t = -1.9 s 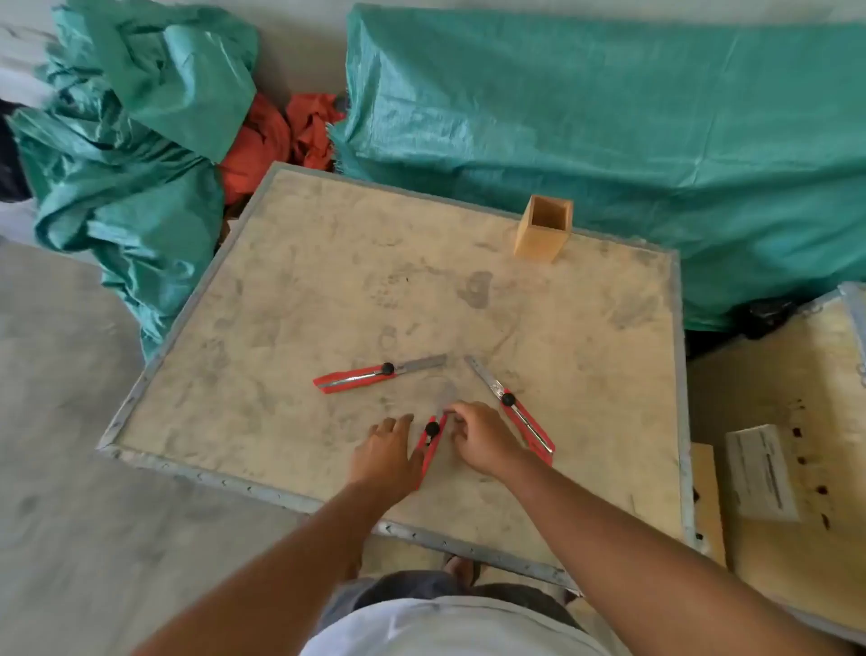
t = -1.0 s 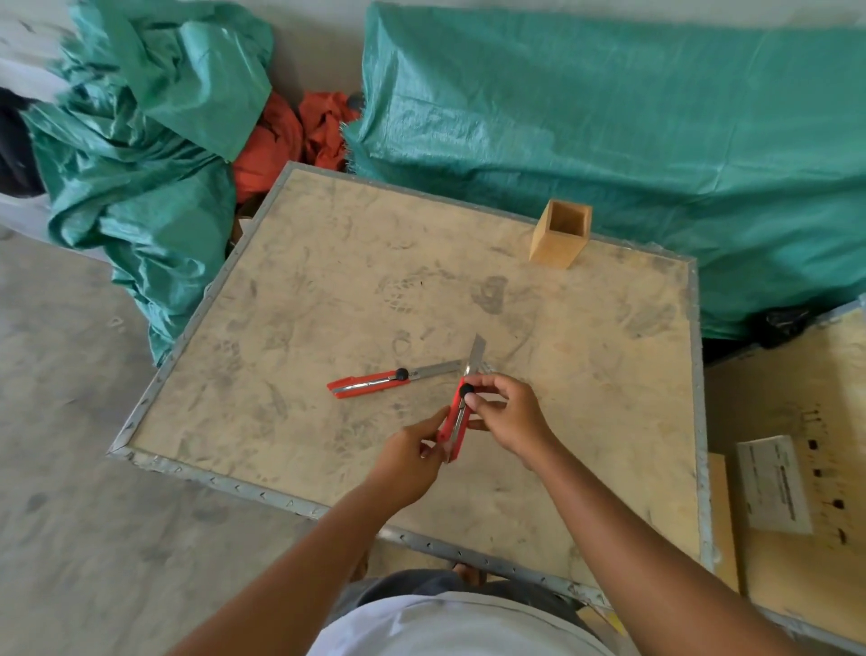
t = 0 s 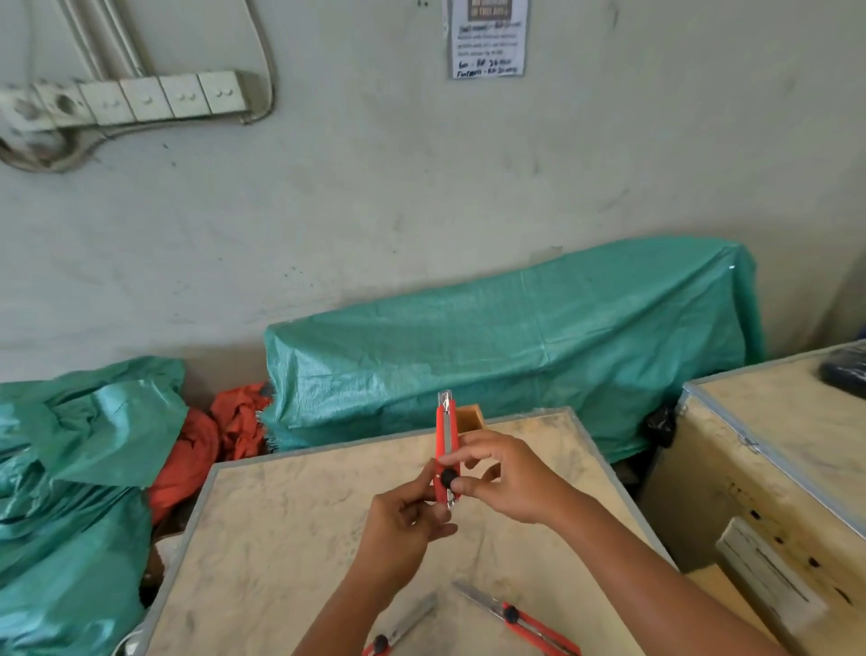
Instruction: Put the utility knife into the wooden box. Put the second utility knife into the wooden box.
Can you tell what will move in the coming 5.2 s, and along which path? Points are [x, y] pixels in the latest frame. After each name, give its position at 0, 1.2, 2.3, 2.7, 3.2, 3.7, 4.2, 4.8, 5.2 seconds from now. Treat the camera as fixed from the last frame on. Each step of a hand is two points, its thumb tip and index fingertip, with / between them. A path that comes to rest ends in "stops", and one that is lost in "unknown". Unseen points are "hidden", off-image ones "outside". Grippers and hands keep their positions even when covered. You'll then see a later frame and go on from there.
red utility knife: [447, 449] [504, 390] [469, 417] stops
red utility knife: [384, 641] [384, 641] [384, 641] [384, 641] [384, 641] outside [379, 607] [402, 511] [443, 452]
left hand: [443, 515]/[443, 463] [501, 445]/[505, 401] [464, 438]/[456, 418] [446, 448]/[431, 429] [368, 609]/[354, 586] outside outside/[344, 612] [383, 564]/[387, 529] [441, 500]/[439, 466]
right hand: [451, 486]/[439, 463] [519, 386]/[509, 375] [478, 410]/[470, 401] [478, 432]/[472, 422] [421, 593]/[414, 582] outside/[372, 643] [369, 573]/[373, 555] [398, 532]/[387, 517] [450, 487]/[442, 473]

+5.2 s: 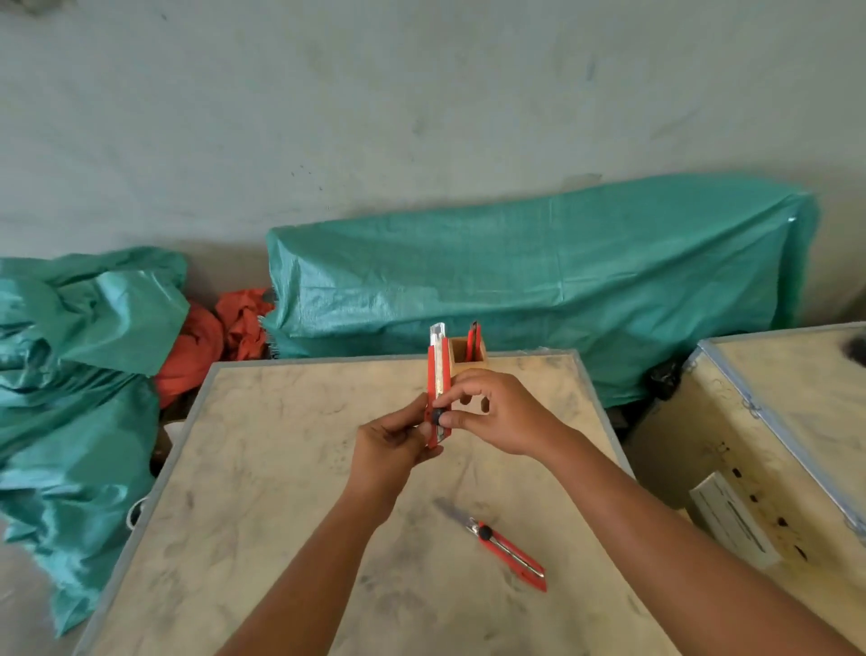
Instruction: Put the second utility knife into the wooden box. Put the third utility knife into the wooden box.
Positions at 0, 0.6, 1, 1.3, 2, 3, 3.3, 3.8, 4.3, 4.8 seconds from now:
red utility knife: [438, 383] [469, 363] [478, 343] [479, 309] [461, 343] stops
red utility knife: [506, 551] [506, 551] [506, 551] [506, 551] [506, 551] [506, 551] [507, 550] [502, 542] [473, 500] [406, 468]
left hand: [430, 430]/[432, 397] [478, 408]/[481, 376] [485, 375]/[485, 348] [477, 334]/[479, 315] [458, 368]/[456, 349] [470, 502]/[444, 482] [503, 574]/[485, 549] [500, 567]/[497, 527] [466, 529]/[469, 483] [396, 500]/[405, 456]
right hand: [441, 419]/[435, 405] [485, 396]/[482, 378] [501, 336]/[494, 320] [494, 299]/[489, 284] [473, 340]/[466, 331] [497, 484]/[485, 477] [504, 530]/[481, 526] [499, 523]/[484, 513] [473, 482]/[460, 468] [419, 495]/[409, 475]

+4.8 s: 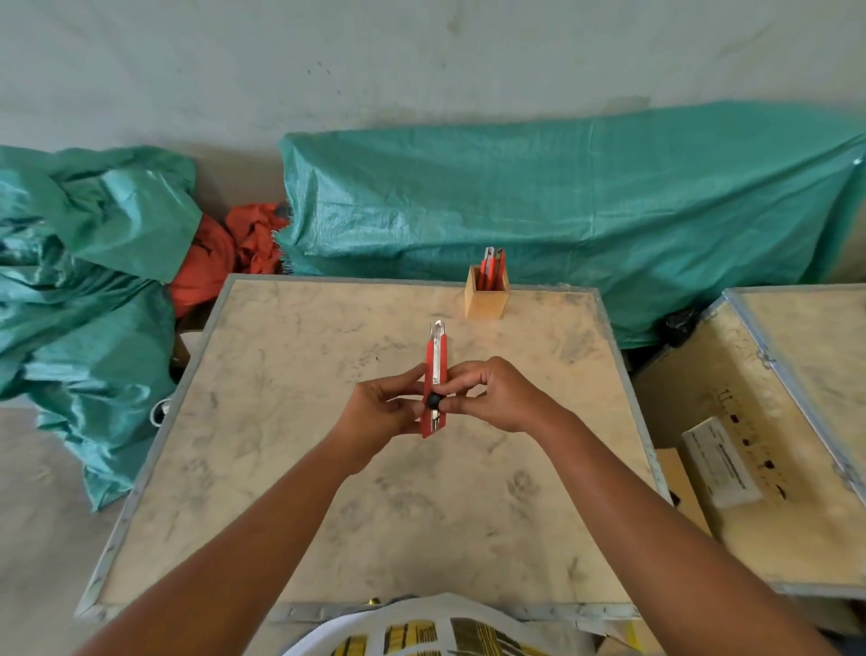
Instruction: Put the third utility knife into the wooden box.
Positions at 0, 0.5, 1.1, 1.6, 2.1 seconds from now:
red utility knife: [434, 379] [425, 362] [442, 343] [476, 293] [513, 242]
left hand: [422, 409]/[432, 368] [412, 394]/[425, 351] [428, 378]/[436, 339] [457, 325]/[473, 289] [494, 277]/[490, 250]
right hand: [443, 406]/[434, 387] [426, 396]/[424, 377] [438, 377]/[441, 359] [482, 305]/[477, 283] [517, 259]/[512, 244]

